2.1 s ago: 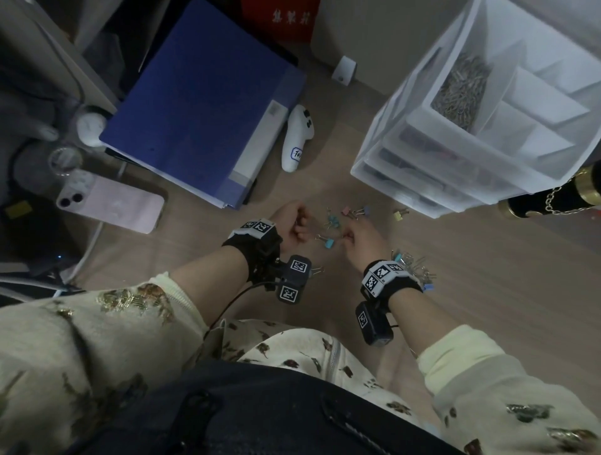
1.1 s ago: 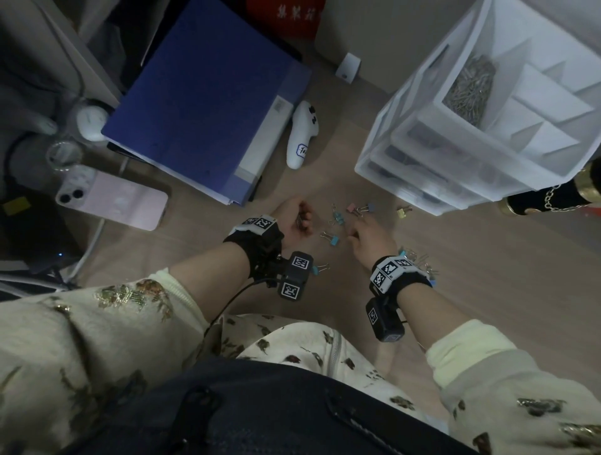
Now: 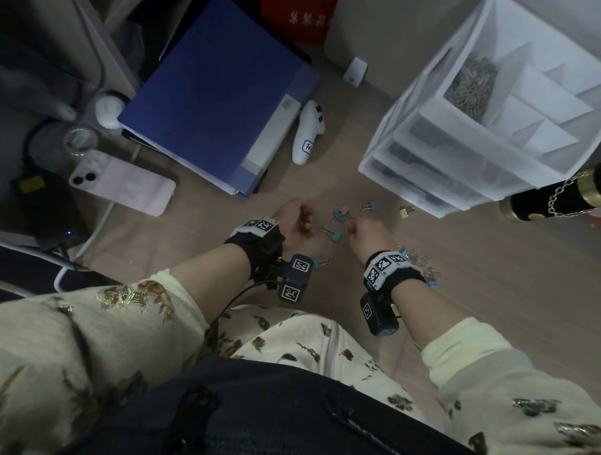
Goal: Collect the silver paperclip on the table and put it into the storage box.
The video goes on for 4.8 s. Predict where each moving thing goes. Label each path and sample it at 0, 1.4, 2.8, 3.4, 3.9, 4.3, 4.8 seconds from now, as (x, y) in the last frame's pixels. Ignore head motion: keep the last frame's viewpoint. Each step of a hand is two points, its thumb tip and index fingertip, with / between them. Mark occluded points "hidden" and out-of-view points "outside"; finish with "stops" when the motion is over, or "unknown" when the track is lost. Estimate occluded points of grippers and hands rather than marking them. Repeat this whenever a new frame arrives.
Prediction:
bunch of silver paperclips: (303, 220) (304, 221) (306, 221) (332, 250) (334, 249) (335, 246) (333, 240)
teal binder clip: hidden hidden hidden hidden (371, 272) (341, 273) (341, 273)
left hand: (307, 208)/(309, 211) (309, 208)/(309, 212) (310, 207)/(313, 212) (339, 239)/(340, 242) (342, 234)/(344, 241) (343, 233)/(343, 239) (339, 228)/(340, 231)
right hand: (356, 233)/(354, 234) (343, 226)/(336, 211) (335, 212)/(336, 211) (367, 249)/(363, 243) (385, 274)/(382, 267) (396, 263)/(393, 253) (392, 257)/(391, 252)

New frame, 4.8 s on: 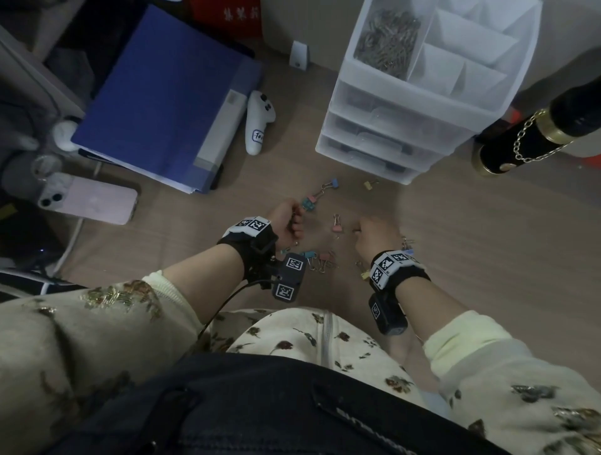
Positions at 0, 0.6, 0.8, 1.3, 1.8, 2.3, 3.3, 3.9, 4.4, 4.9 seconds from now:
bunch of silver paperclips: (293, 222) (302, 227) (304, 232) (280, 232) (284, 228) (294, 230) stops
pink binder clip: (324, 256) (324, 256) (324, 256) (324, 256) (324, 256) (324, 256) (330, 262) (334, 267) (342, 247) (322, 233)
left hand: (299, 211)/(297, 212) (304, 216)/(310, 219) (308, 217)/(317, 223) (287, 220)/(288, 225) (290, 218)/(291, 223) (298, 220)/(306, 223) (297, 220)/(301, 223) stops
right hand: (360, 232)/(361, 227) (325, 219)/(322, 218) (313, 223)/(305, 218) (333, 250)/(335, 229) (334, 260)/(339, 256) (340, 237)/(337, 235) (332, 266)/(327, 260) (337, 274)/(335, 262) (340, 257)/(340, 252) (333, 261)/(342, 244)

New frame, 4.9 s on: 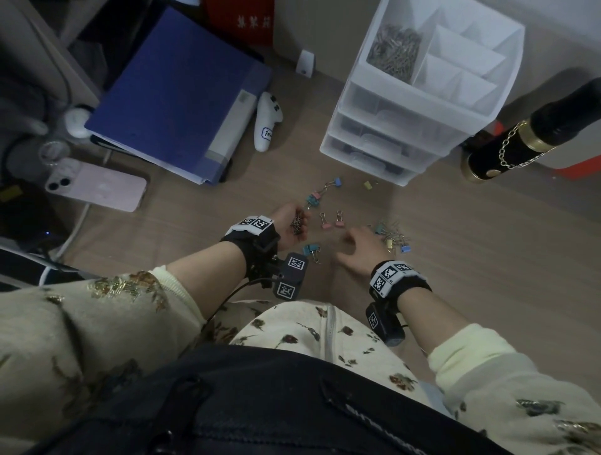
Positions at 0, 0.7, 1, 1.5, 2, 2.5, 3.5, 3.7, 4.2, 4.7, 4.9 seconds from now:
bunch of silver paperclips: (298, 223) (298, 223) (297, 223) (305, 229) (272, 227) (270, 226) (279, 224) (284, 222) (308, 224) (303, 222) (305, 220)
teal binder clip: (315, 248) (315, 248) (315, 248) (315, 248) (312, 248) (320, 222) stops
left hand: (302, 214)/(308, 216) (302, 213)/(309, 216) (302, 212)/(309, 216) (308, 216)/(319, 219) (278, 214)/(277, 217) (274, 213)/(275, 216) (284, 212)/(285, 215) (288, 211)/(291, 214) (312, 216)/(319, 217) (312, 207)/(309, 209) (314, 205)/(312, 207)
right hand: (336, 253)/(344, 239) (342, 262)/(337, 257) (344, 254)/(344, 252) (314, 219)/(307, 216) (306, 255)/(311, 236) (319, 227)/(323, 224) (317, 256)/(311, 253) (322, 240)/(319, 241) (330, 216)/(322, 213) (379, 237)/(390, 228) (373, 242)/(383, 231)

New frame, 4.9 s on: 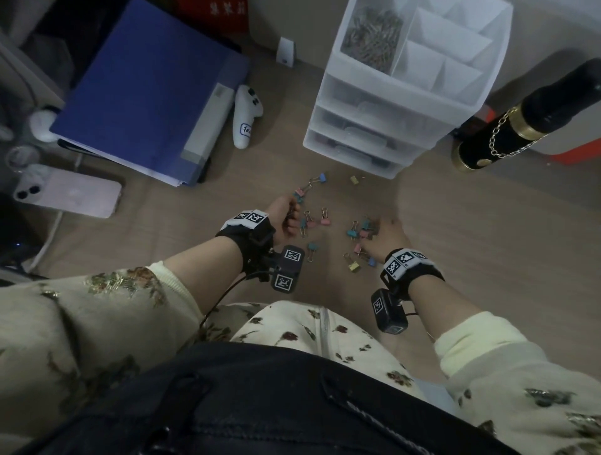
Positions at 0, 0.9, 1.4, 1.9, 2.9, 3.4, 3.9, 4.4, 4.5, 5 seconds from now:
bunch of silver paperclips: (287, 220) (288, 221) (291, 219) (291, 220) (300, 224) (307, 234) (286, 227) (292, 221) (293, 221) (309, 228)
left hand: (297, 203)/(294, 207) (295, 205)/(294, 210) (298, 207)/(296, 209) (299, 207)/(296, 211) (305, 215)/(313, 219) (318, 224)/(320, 225) (300, 206)/(298, 214) (299, 213)/(304, 215) (300, 213)/(305, 215) (314, 222)/(324, 225)
right hand: (359, 239)/(371, 227) (367, 219)/(373, 212) (361, 230)/(363, 224) (364, 232)/(357, 231) (321, 219)/(318, 214) (359, 225)/(351, 217) (374, 239)/(371, 216) (373, 239)/(365, 235) (372, 242)/(368, 239) (335, 218)/(331, 216)

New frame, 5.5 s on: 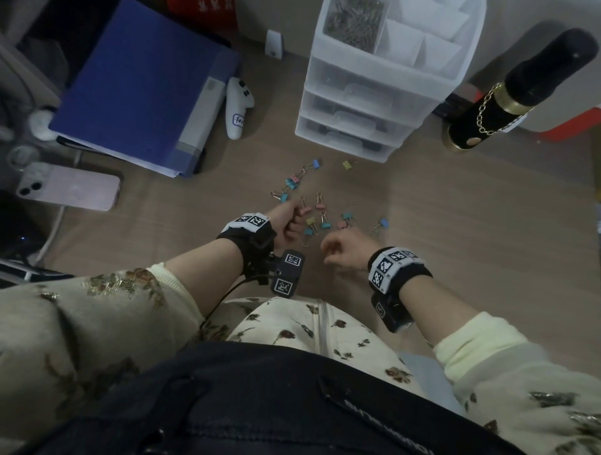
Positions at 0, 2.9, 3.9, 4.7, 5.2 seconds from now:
bunch of silver paperclips: (289, 225) (362, 17) hidden hidden hidden
left hand: (302, 211)/(303, 212) outside (302, 180)/(312, 187) (315, 194)/(326, 202) (305, 204)/(305, 207)
right hand: (325, 258)/(323, 251) (393, 79)/(389, 45) (365, 234)/(359, 232) (322, 211)/(319, 210) (337, 232)/(331, 226)

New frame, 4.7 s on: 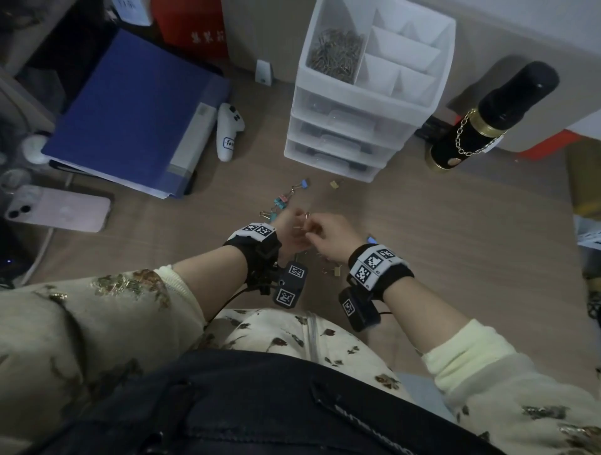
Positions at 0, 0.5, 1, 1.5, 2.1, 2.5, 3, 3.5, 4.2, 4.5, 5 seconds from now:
left hand: (303, 214)/(313, 222) (293, 224)/(293, 227) (289, 223)/(294, 228) (299, 224)/(302, 227) (296, 218)/(296, 225) (295, 221)/(295, 227) (293, 219)/(293, 226) (291, 218)/(292, 226) (292, 224)/(299, 228) (302, 225)/(310, 228) (289, 227)/(297, 232)
right hand: (309, 231)/(306, 230) (325, 252)/(319, 246) (332, 260)/(323, 251) (313, 225)/(309, 219) (334, 237)/(336, 220) (338, 233)/(346, 217) (338, 231)/(336, 225) (336, 241)/(337, 230) (340, 218)/(338, 217) (303, 238)/(297, 231) (361, 252)/(357, 242)

